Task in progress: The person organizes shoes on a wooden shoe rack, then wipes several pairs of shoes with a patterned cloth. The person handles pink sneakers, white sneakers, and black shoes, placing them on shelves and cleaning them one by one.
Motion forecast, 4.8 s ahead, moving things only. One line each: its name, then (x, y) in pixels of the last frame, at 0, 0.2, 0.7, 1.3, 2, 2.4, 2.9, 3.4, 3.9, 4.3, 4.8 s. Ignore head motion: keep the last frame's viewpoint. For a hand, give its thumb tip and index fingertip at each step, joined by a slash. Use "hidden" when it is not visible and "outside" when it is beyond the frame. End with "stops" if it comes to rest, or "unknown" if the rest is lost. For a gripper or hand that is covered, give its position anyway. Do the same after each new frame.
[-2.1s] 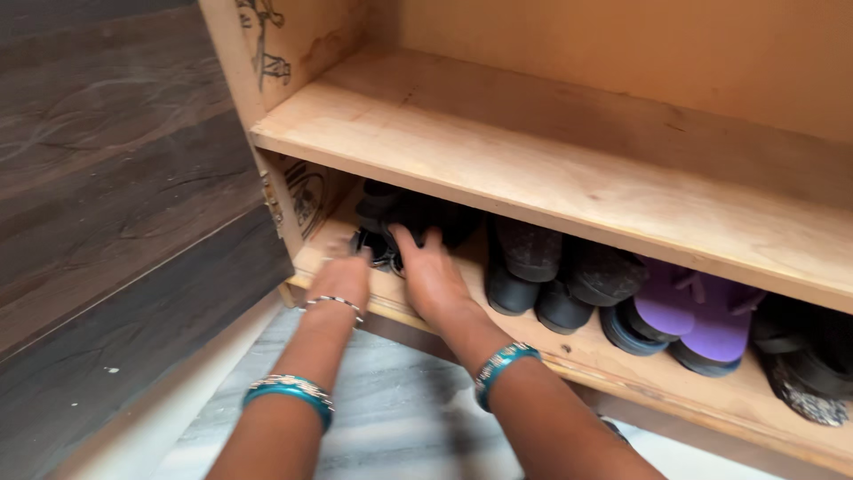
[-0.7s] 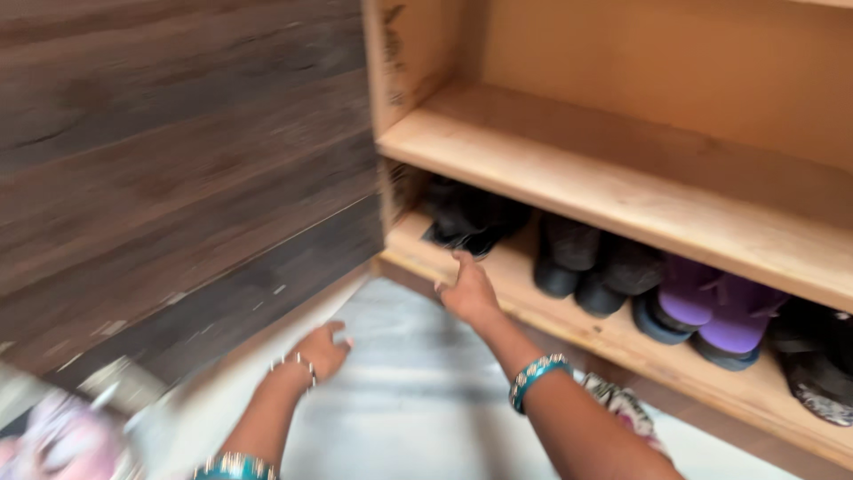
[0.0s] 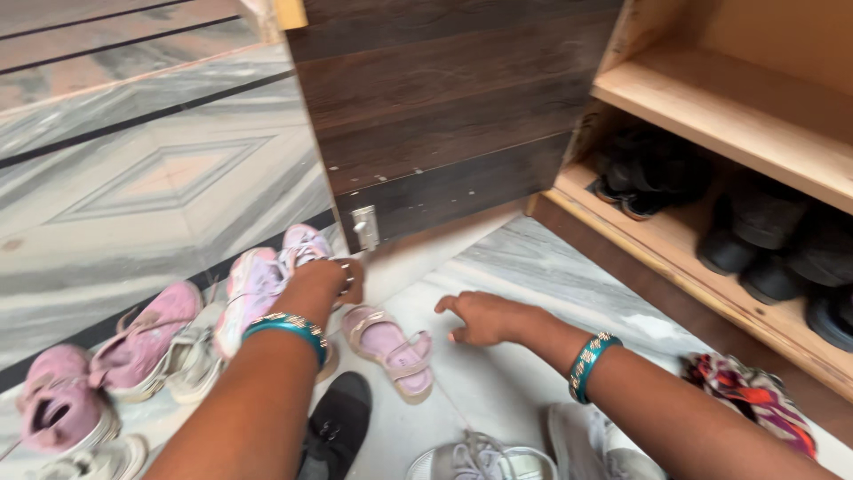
pink strapped sandal: (389, 352) (395, 346) (388, 332) (459, 321) (471, 316) (467, 315) (539, 323) (850, 264) outside outside outside
pink strapped sandal: (328, 363) (328, 363) (314, 354) (385, 358) (409, 315) (411, 328) (504, 342) (735, 261) outside outside outside
left hand: (351, 293)/(346, 286) (358, 294)/(356, 287) (320, 356)/(315, 346) (398, 341)/(392, 337) (455, 356)/(455, 341) (470, 357)/(461, 357) (452, 300)/(445, 331) (694, 259)/(712, 287) outside outside outside
right hand: (453, 339)/(439, 309) (438, 367)/(416, 337) (414, 376)/(416, 337) (467, 329)/(486, 311) (505, 385)/(484, 323) (478, 385)/(478, 352) (521, 323)/(527, 303) (749, 323)/(828, 288) outside outside outside

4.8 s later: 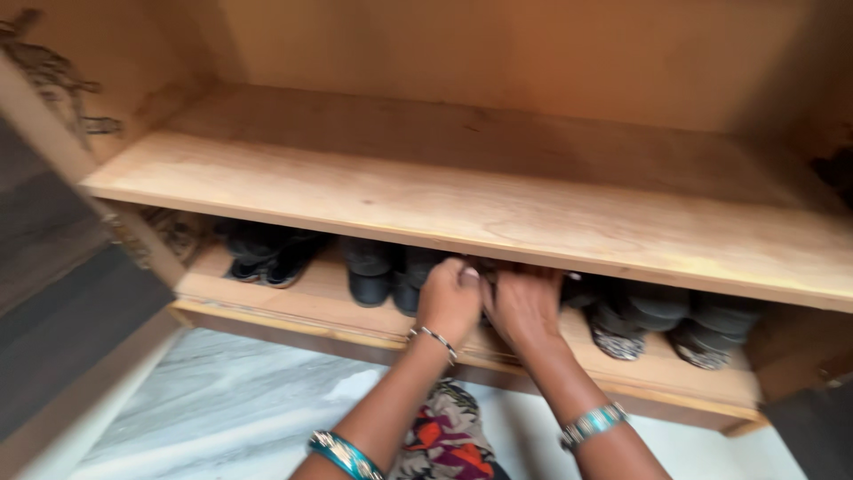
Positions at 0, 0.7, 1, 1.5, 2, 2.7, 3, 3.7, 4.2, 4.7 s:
pink strapped sandal: (554, 290) (528, 282) (528, 282) (528, 282) (528, 282) hidden hidden hidden hidden hidden
pink strapped sandal: (499, 283) (485, 271) (485, 271) (485, 271) (485, 271) hidden hidden hidden hidden hidden
stacked black sandals: (269, 253) (270, 259) (269, 258) (272, 257) (293, 263) (249, 244) stops
left hand: (469, 269)/(467, 270) (268, 288)/(243, 248) (232, 251)/(224, 249) (261, 210)/(255, 204) (279, 247)/(267, 249) (38, 436)/(61, 414) outside outside outside outside
right hand: (481, 282)/(499, 260) (337, 374)/(359, 334) (268, 304)/(304, 280) (274, 249)/(294, 231) (293, 275)/(305, 236) (121, 407)/(116, 357) outside outside outside outside

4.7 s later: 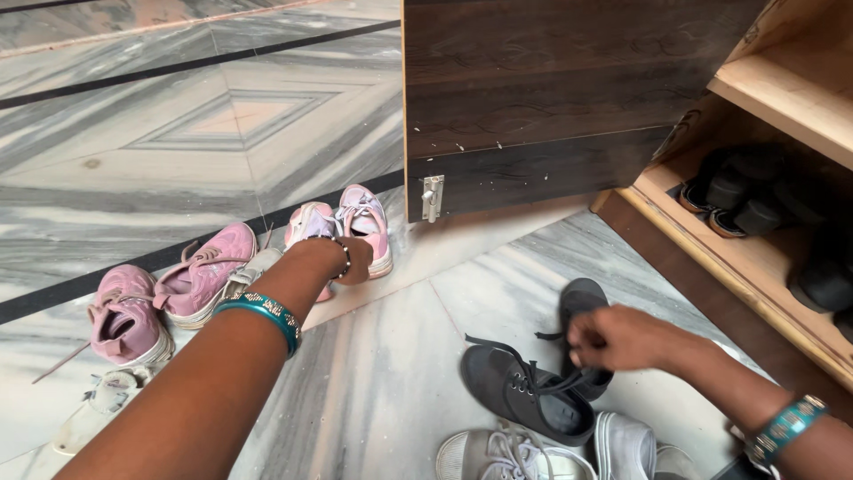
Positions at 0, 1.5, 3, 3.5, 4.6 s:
pink, lilac and white sneaker: (311, 233) (311, 233) (311, 233) (311, 233) (457, 280)
pink, lilac and white sneaker: (365, 228) (350, 235) (445, 295) (445, 295) (599, 314)
dusty pink sneaker: (128, 317) (128, 317) (139, 309) (150, 310) (314, 287)
dusty pink sneaker: (205, 273) (210, 269) (357, 312) (342, 313) (368, 299)
small white sneaker: (253, 276) (253, 276) (395, 369) (382, 366) (407, 316)
left hand: (342, 279)/(343, 280) (234, 301)/(221, 278) (161, 361)/(141, 353) (202, 367)/(187, 372) (477, 307)/(462, 288)
right hand: (579, 359)/(580, 348) (312, 307)/(330, 268) (352, 355)/(362, 325) (351, 338)/(361, 302) (535, 338)/(563, 307)

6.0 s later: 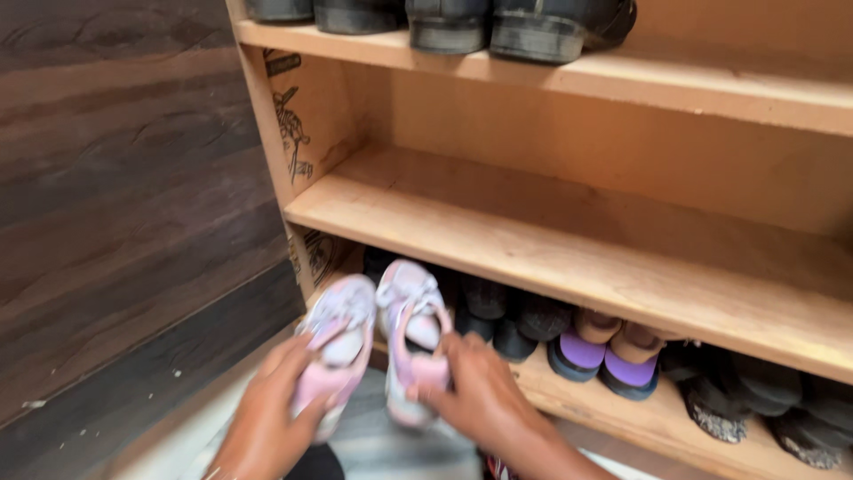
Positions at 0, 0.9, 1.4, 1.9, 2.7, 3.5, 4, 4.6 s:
pink, lilac and white sneaker: (333, 347) (352, 164) (363, 166) (355, 155) stops
pink, lilac and white sneaker: (414, 336) (398, 177) (397, 175) (379, 180) (404, 147) stops
left hand: (328, 399)/(313, 355) (360, 179)/(336, 135) (360, 172)/(334, 125) (339, 250)/(324, 221) outside outside outside outside
right hand: (414, 394)/(443, 358) (391, 193)/(425, 164) (381, 216)/(421, 167) (387, 233)/(415, 156) (273, 444)/(279, 419) outside outside outside

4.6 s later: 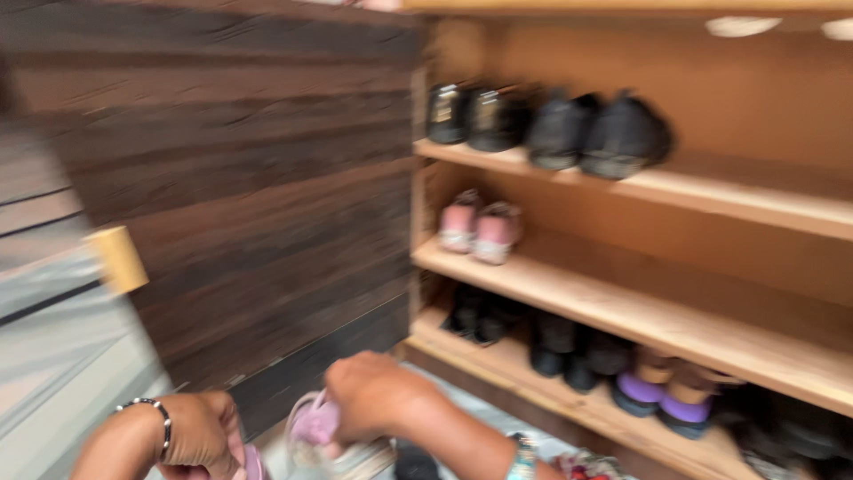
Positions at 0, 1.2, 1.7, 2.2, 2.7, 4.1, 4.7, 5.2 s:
pink, lilac and white sneaker: (460, 223) (460, 223) (460, 223) (460, 223) (440, 213) (625, 202) (812, 156) (823, 152)
pink, lilac and white sneaker: (497, 232) (497, 232) (497, 232) (497, 232) (475, 219) (743, 235) outside outside
dusty pink sneaker: (251, 464) (686, 148) (676, 152) (682, 137) stops
dusty pink sneaker: (317, 433) (734, 152) (735, 153) (733, 140) (742, 139) stops
left hand: (232, 472)/(225, 453) (704, 138)/(712, 139) (673, 147)/(694, 135) (655, 124)/(681, 105) (436, 232)/(430, 202) (631, 236)/(598, 171) (831, 164)/(801, 141) (840, 152)/(815, 109)
right hand: (337, 459)/(350, 411) (738, 138)/(753, 114) (747, 144)/(743, 124) (733, 121)/(743, 103) (459, 249)/(473, 220) (818, 283)/(803, 252) outside outside

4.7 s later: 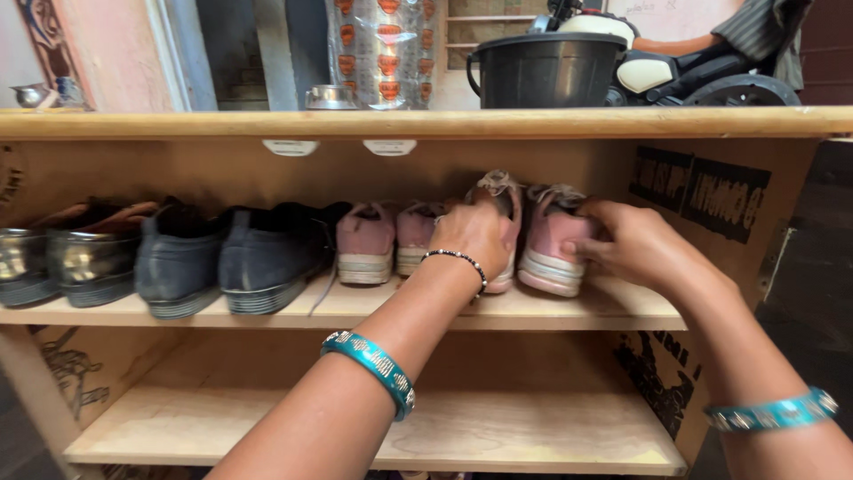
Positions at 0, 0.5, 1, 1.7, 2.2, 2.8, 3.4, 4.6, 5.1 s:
pink, lilac and white sneaker: (496, 229) (510, 221) (506, 246) (506, 246) (506, 246) (506, 246) (506, 246) (506, 246) hidden
pink, lilac and white sneaker: (556, 243) (552, 228) (567, 234) hidden hidden hidden hidden (555, 265) hidden
left hand: (510, 237)/(485, 215) (521, 218)/(494, 179) (479, 216)/(470, 184) (364, 242)/(371, 203) outside outside outside outside outside
right hand: (561, 248)/(577, 222) (558, 229)/(563, 199) (546, 235)/(584, 195) (392, 254)/(402, 220) outside outside outside outside outside

